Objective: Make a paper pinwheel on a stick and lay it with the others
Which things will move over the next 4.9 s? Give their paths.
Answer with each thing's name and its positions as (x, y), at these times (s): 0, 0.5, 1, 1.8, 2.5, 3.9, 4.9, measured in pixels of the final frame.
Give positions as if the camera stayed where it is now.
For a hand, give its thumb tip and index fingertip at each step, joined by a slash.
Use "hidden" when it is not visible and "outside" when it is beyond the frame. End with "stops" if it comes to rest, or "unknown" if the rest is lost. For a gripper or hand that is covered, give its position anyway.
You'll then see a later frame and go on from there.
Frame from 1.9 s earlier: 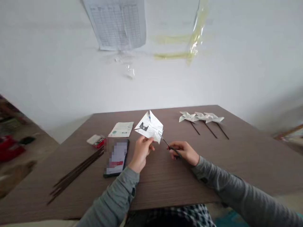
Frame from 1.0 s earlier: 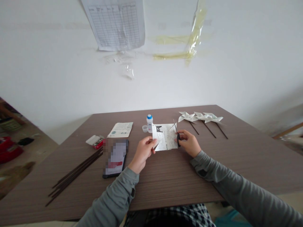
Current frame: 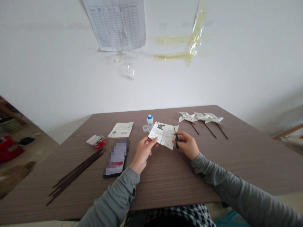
printed paper square with dark picture: (164, 134) (163, 131) (162, 132) (154, 127) (149, 125) stops
black-handled scissors: (176, 137) (175, 137) (174, 138) (173, 138) (167, 148) stops
left hand: (161, 138)/(157, 139) (163, 141)/(160, 139) (164, 144)/(162, 141) (158, 139)/(155, 137) (155, 135)/(150, 136) stops
right hand: (170, 140)/(173, 136) (168, 141)/(172, 136) (167, 141)/(171, 136) (168, 141)/(168, 139) (162, 153)/(160, 151) stops

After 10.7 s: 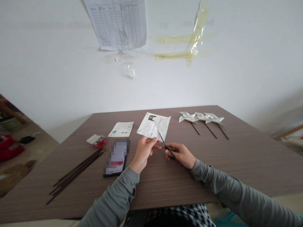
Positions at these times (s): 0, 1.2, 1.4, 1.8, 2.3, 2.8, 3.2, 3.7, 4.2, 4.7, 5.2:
printed paper square with dark picture: (154, 127) (154, 126) (155, 125) (155, 125) (155, 126) (156, 126) (156, 126) (151, 127) (159, 141) (159, 143) (165, 146)
black-handled scissors: (166, 146) (166, 147) (165, 146) (165, 146) (166, 146) (166, 146) (166, 146) (167, 149) (174, 141) (174, 140) (173, 136)
left hand: (160, 137)/(156, 139) (159, 135)/(153, 135) (159, 135)/(153, 136) (160, 134)/(153, 136) (159, 135)/(153, 136) (160, 135)/(154, 136) (160, 135)/(154, 136) (154, 136)/(149, 136) (154, 147)/(153, 145) (149, 148)/(149, 135) (160, 153)/(160, 147)
right hand: (160, 152)/(161, 151) (160, 151)/(160, 151) (160, 151)/(160, 151) (160, 151)/(160, 150) (160, 151)/(161, 151) (161, 151)/(160, 150) (161, 151)/(161, 150) (161, 155)/(163, 153) (167, 144)/(168, 142) (170, 142)/(169, 139) (173, 141)/(171, 137)

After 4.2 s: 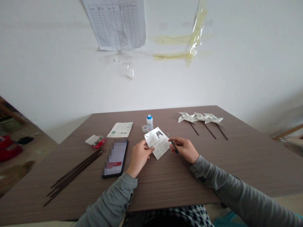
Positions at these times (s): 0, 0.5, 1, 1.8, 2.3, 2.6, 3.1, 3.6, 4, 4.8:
printed paper square with dark picture: (158, 143) (158, 145) (164, 147) stops
black-handled scissors: (172, 142) (173, 141) (171, 137) (166, 144) (165, 144) (164, 143) (158, 145) (152, 148) (140, 141) (136, 132)
left hand: (153, 149)/(152, 147) (148, 149)/(147, 136) (158, 154)/(159, 148) (158, 155)/(159, 148) (158, 155)/(159, 148) (158, 155)/(158, 148) (157, 156)/(159, 154) (147, 157)/(151, 158) (132, 147)/(136, 149) (130, 138)/(134, 138)
right hand: (166, 145)/(167, 143) (168, 143)/(168, 140) (172, 142)/(170, 138) (174, 146)/(166, 143) (175, 147)/(172, 147) (172, 145)/(169, 148) (165, 151)/(164, 152) (165, 152)/(161, 145) stops

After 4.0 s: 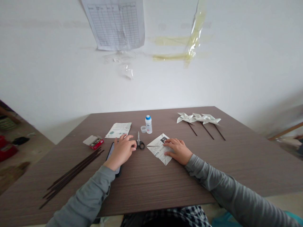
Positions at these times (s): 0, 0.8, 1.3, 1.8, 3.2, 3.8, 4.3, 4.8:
printed paper square with dark picture: (163, 148) (163, 148) (161, 147) (161, 147) (154, 148) stops
black-handled scissors: (139, 141) (135, 133) stops
glue bottle with blue top: (149, 124) (149, 124) (149, 124) (149, 124) (149, 124) (148, 124) (159, 125) (164, 125)
left hand: (131, 147)/(135, 150) (129, 138)/(132, 138) (153, 150)/(156, 142) (154, 153)/(156, 144) (149, 153)/(149, 143) stops
right hand: (164, 152)/(160, 146) (164, 152)/(161, 146) (162, 152)/(158, 144) (165, 151)/(160, 141) (156, 132)/(147, 126) (154, 131)/(143, 127) (164, 130)/(155, 128) (170, 131)/(159, 127)

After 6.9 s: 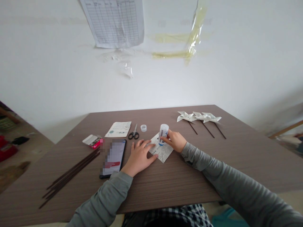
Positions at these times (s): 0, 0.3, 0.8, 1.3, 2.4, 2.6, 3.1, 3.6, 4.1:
glue bottle with blue top: (163, 134) (163, 135) (163, 135) (163, 136) (164, 135) (164, 135) (167, 129) (170, 125) (169, 125)
left hand: (156, 155)/(155, 146) (156, 155)/(155, 146) (155, 155)/(155, 146) (156, 155)/(156, 146) (150, 152)/(150, 142) stops
right hand: (158, 138)/(162, 138) (158, 139)/(162, 138) (158, 141)/(162, 140) (157, 139)/(163, 140) (158, 140)/(165, 140) (158, 141)/(165, 140) (161, 133)/(164, 134) (168, 129)/(164, 123) (169, 129)/(164, 127)

